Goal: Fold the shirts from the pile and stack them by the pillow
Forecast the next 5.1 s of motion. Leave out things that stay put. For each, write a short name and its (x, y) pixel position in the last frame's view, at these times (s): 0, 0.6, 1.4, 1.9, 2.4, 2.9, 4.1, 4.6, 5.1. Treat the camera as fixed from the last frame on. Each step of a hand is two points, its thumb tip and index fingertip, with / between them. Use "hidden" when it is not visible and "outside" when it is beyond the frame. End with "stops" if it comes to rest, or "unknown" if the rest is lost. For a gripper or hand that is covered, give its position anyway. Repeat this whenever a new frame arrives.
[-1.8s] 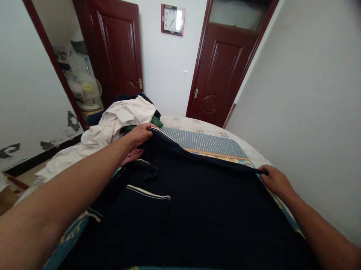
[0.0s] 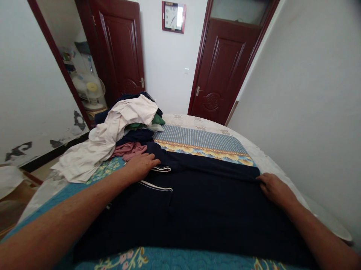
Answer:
navy polo shirt with white trim: (183, 202) (185, 205) (180, 202) (179, 204) (182, 201) (183, 198) (183, 193) (184, 202) (184, 202)
left hand: (150, 165)/(159, 166) (152, 149)/(150, 144) (159, 151)/(157, 146) (155, 168)/(156, 167) (172, 158)/(175, 155) (174, 167)/(171, 155) (175, 166)/(170, 153) (168, 166)/(166, 155) (173, 184)/(174, 171)
right hand: (262, 183)/(255, 180) (252, 174)/(247, 171) (223, 161)/(221, 160) (215, 174)/(214, 175) (211, 167)/(208, 163) (231, 167)/(234, 161) (241, 175)/(236, 174) unknown

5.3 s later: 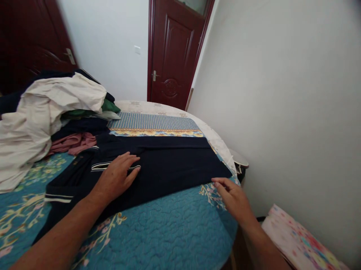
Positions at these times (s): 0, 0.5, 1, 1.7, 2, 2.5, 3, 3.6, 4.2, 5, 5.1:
navy polo shirt with white trim: (144, 171) (145, 170) (146, 168) (147, 164) (151, 161) (151, 161) (155, 161) (149, 165) (151, 164) (134, 177) (134, 178)
left hand: (140, 169)/(140, 159) (142, 175)/(142, 167) (148, 172)/(147, 164) (198, 174)/(200, 170) (185, 170)/(187, 168) (206, 178)/(212, 175) (224, 181)/(233, 173) (225, 172)/(225, 171) (218, 171)/(218, 170) (160, 189)/(166, 186) (160, 190)/(165, 187)
right hand: (216, 184)/(212, 182) (227, 171)/(228, 170) unknown

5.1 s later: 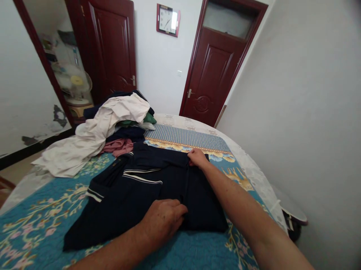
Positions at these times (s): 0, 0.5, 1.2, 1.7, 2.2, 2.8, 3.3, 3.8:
navy polo shirt with white trim: (155, 191) (154, 190) (152, 192) (153, 193) (153, 193) (154, 192) (133, 186) (126, 194)
left hand: (179, 218)/(185, 216) (168, 218)/(176, 216) (149, 223)/(149, 225) (160, 228)/(165, 212) (183, 233)/(185, 213) (206, 234)/(216, 220) (144, 202)/(155, 171) (79, 207)/(78, 182)
right hand: (188, 156)/(189, 156) (179, 153)/(180, 152) (176, 157)/(173, 154) (205, 179)/(205, 176) (203, 178)/(203, 170) (199, 159)/(196, 155) (190, 143)/(186, 139) (140, 147)/(133, 139)

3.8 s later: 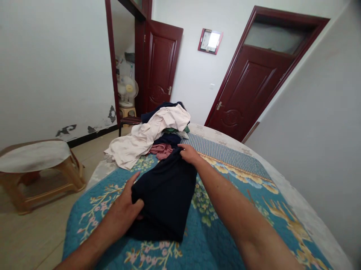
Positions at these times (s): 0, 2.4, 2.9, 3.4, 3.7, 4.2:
navy polo shirt with white trim: (166, 195) (165, 194) (168, 191) (165, 187) (168, 186) (181, 198)
left hand: (144, 199)/(140, 175) (157, 173)/(160, 161) (151, 203)/(161, 188) (155, 220)/(170, 209) (145, 207)/(157, 205) (137, 196)/(136, 186)
right hand: (181, 153)/(176, 144) (194, 163)/(199, 157) (190, 192)/(192, 176) unknown

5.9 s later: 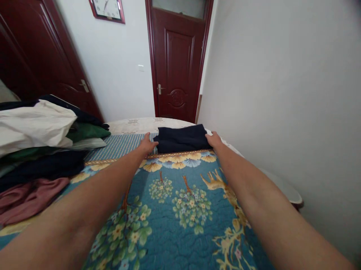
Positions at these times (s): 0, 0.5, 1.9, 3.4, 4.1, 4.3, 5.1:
cream T-shirt: outside outside outside (74, 226) (123, 220) (118, 250) (126, 233)
left hand: (160, 141)/(152, 129) (165, 154)/(168, 151) outside/(14, 219) unknown
right hand: (207, 134)/(210, 131) (201, 152)/(198, 144) (175, 180)/(181, 169) (117, 232)/(123, 210) (174, 189)/(180, 170) (191, 183)/(198, 165) (205, 178)/(208, 166)

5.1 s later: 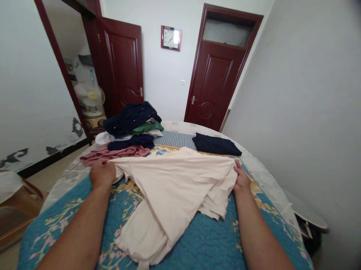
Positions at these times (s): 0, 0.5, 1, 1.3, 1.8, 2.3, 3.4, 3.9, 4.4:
cream T-shirt: (172, 191) (173, 195) (170, 198) (169, 198) (170, 197) (171, 201) (166, 198) (160, 204) (164, 208)
left hand: (112, 162)/(114, 162) (136, 164)/(137, 155) (133, 175)/(136, 175) (147, 169)/(148, 171) (158, 174)/(160, 168) (159, 172)/(158, 168) (145, 169)/(149, 158) unknown
right hand: (233, 167)/(236, 161) (225, 171)/(218, 170) (201, 171)/(202, 164) (203, 165)/(201, 161) (150, 239)/(151, 236) (140, 265)/(148, 256) (149, 226)/(133, 221) (158, 208)/(147, 193) (169, 188)/(166, 176)

